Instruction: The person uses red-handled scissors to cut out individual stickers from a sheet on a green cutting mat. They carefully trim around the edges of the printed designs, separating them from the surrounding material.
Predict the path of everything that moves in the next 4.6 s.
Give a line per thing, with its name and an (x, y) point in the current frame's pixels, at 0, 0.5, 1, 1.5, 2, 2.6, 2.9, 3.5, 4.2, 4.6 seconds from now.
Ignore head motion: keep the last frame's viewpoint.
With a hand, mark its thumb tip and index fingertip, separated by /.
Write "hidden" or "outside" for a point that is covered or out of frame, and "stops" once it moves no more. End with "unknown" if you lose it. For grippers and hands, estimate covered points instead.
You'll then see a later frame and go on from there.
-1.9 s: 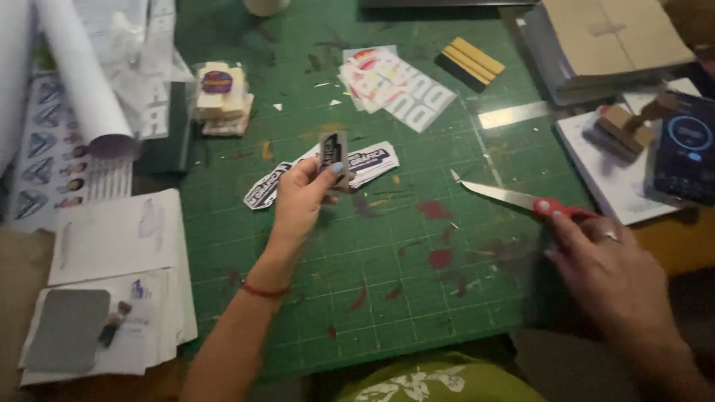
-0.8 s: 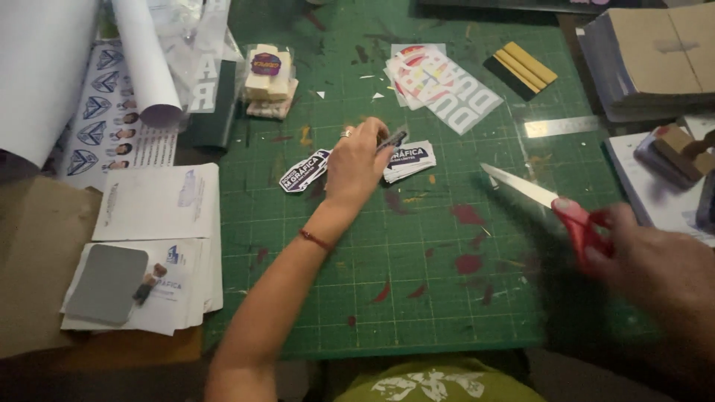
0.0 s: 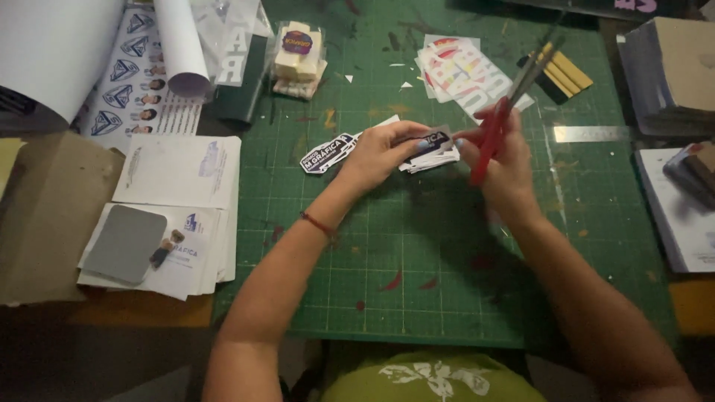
red-handled scissors: (503, 109) (522, 106) (506, 111) (519, 112) (514, 140) (515, 129) (506, 116) (509, 99) (533, 102) (445, 166)
navy and white Gráfica sticker: (429, 143) (443, 142) (445, 116) (453, 126) (435, 140) (423, 135) (430, 122) (417, 122) (455, 144) (390, 113)
left hand: (423, 144)/(432, 129) (432, 156)/(448, 129) (437, 119)/(452, 96) (450, 132)/(464, 111) (423, 147)/(438, 126) (414, 142)/(423, 121) (417, 125)/(416, 119) (412, 121)/(420, 104) (443, 151)/(440, 166) (395, 143)/(388, 166)
right hand: (457, 147)/(476, 114) (472, 142)/(491, 109) (477, 136)/(500, 108) (478, 137)/(499, 106) (471, 166)/(490, 132) (470, 157)/(486, 121) (469, 146)/(479, 115) (462, 131)/(478, 97) (476, 145)/(492, 106) (436, 197)/(420, 204)

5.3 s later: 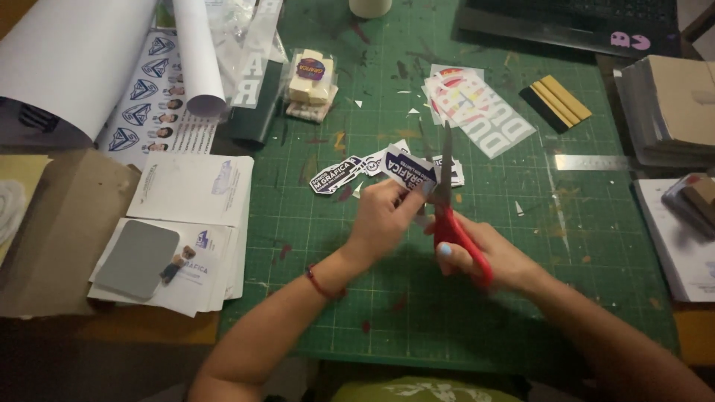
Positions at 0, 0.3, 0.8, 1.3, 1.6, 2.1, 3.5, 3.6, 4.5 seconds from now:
navy and white Gráfica sticker: (410, 171) (410, 172) (411, 175) (409, 175) (411, 176) (414, 169) (422, 157) (422, 158) (428, 169)
left hand: (428, 191)/(420, 216) (424, 193)/(426, 213) (431, 193)/(427, 211) (424, 192)/(422, 213) (428, 195)/(425, 219) (430, 194)/(428, 204) (405, 166)/(406, 182) (406, 167)/(408, 183) (436, 191)/(436, 213)

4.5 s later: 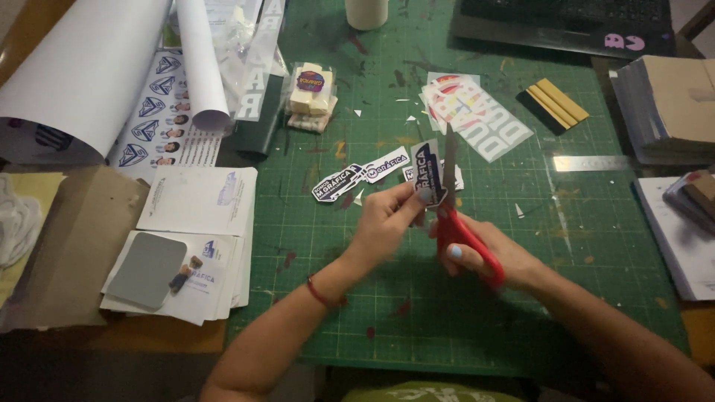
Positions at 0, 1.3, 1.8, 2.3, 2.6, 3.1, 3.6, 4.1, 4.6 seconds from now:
navy and white Gráfica sticker: (426, 175) (438, 187) (419, 187) (419, 193) (419, 195) (433, 203) stops
left hand: (434, 197)/(435, 218) (435, 206)/(440, 222) (416, 180)/(426, 188) (417, 186)/(424, 192) (420, 190)/(426, 193) (428, 200)/(437, 208) (430, 198)/(437, 208) (434, 201)/(439, 212) (429, 201)/(436, 206)

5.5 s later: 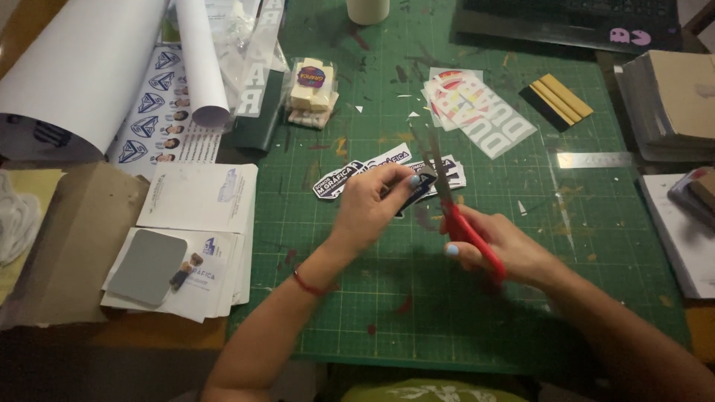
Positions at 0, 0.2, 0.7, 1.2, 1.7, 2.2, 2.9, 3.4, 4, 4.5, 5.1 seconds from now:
navy and white Gráfica sticker: (413, 190) (411, 189) (404, 183) (397, 178) (397, 162) (395, 159) (391, 159) (421, 185) (429, 191) stops
left hand: (417, 183)/(421, 184) (415, 183)/(419, 185) (411, 179)/(412, 179) (408, 172)/(402, 166) (398, 166)/(394, 175) (394, 159)/(390, 169) (389, 153)/(384, 171) (429, 181)/(416, 203) (431, 185)/(421, 210) (435, 188)/(429, 202) (435, 190)/(436, 201)
right hand: (449, 245)/(441, 238) (449, 246)/(442, 238) (455, 251)/(451, 241) (456, 251)/(454, 243) (460, 247)/(457, 240) (459, 248)/(457, 242) (458, 252)/(456, 246) (454, 252)/(448, 241) stops

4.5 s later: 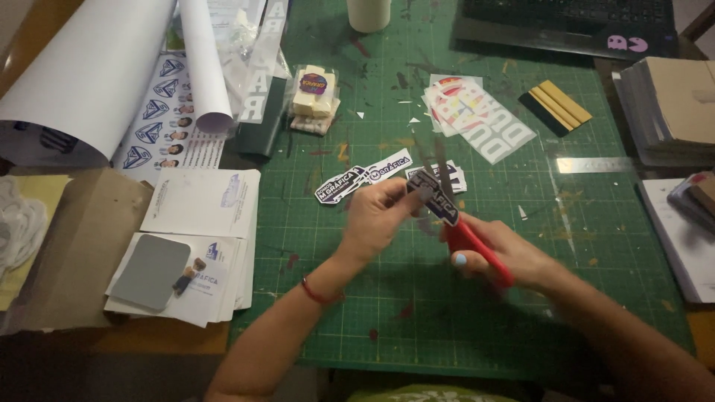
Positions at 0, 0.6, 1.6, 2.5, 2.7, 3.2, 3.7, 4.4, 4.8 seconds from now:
navy and white Gráfica sticker: (432, 197) (434, 198) (431, 232) (409, 211) (409, 212) (345, 153) (344, 172) (353, 179) (349, 180)
left hand: (436, 193)/(431, 207) (436, 195)/(437, 206) (430, 230)/(428, 234) (414, 207)/(416, 211) (413, 204)/(416, 206) (337, 158)/(334, 138) (337, 177)/(325, 180) (351, 200)/(349, 198) (384, 209)/(377, 204)
right hand: (452, 257)/(444, 249) (456, 257)/(448, 250) (460, 271)/(446, 257) (459, 265)/(453, 252) (457, 265)/(454, 253) (464, 251)/(460, 245) stops

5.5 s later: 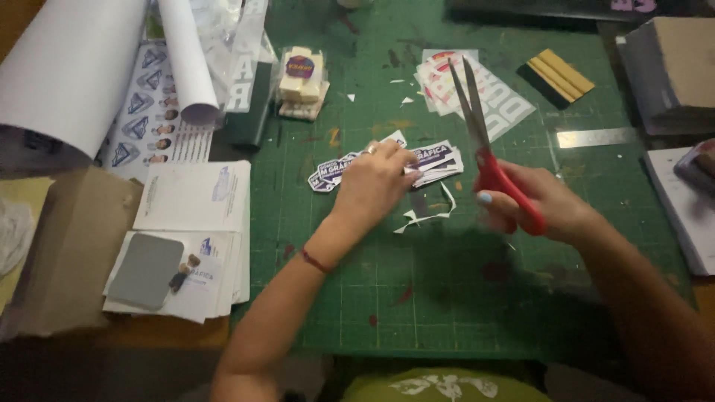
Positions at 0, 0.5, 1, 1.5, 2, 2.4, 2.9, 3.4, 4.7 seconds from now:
red-handled scissors: (485, 155) (496, 148) (498, 145) (526, 125) (531, 122) (527, 127) (522, 133) (515, 136) (526, 117)
navy and white Gráfica sticker: (428, 155) (437, 158) (434, 161) (445, 176) (440, 169) (437, 167) (433, 162) (431, 163) (429, 127)
left hand: (417, 173)/(410, 164) (432, 176)/(421, 155) (419, 176)/(422, 175) (433, 183)/(452, 158) (422, 172)/(435, 150) (423, 170)/(436, 152) (419, 167)/(431, 149) (416, 167)/(429, 149) (411, 149)/(412, 154)
right hand: (482, 198)/(474, 198) (491, 188)/(483, 183) (490, 182)/(485, 181) (480, 176)/(486, 144) (481, 172)/(490, 138) (479, 173)/(492, 134) (476, 174)/(488, 139) (471, 176)/(484, 142) (473, 154)/(483, 124)

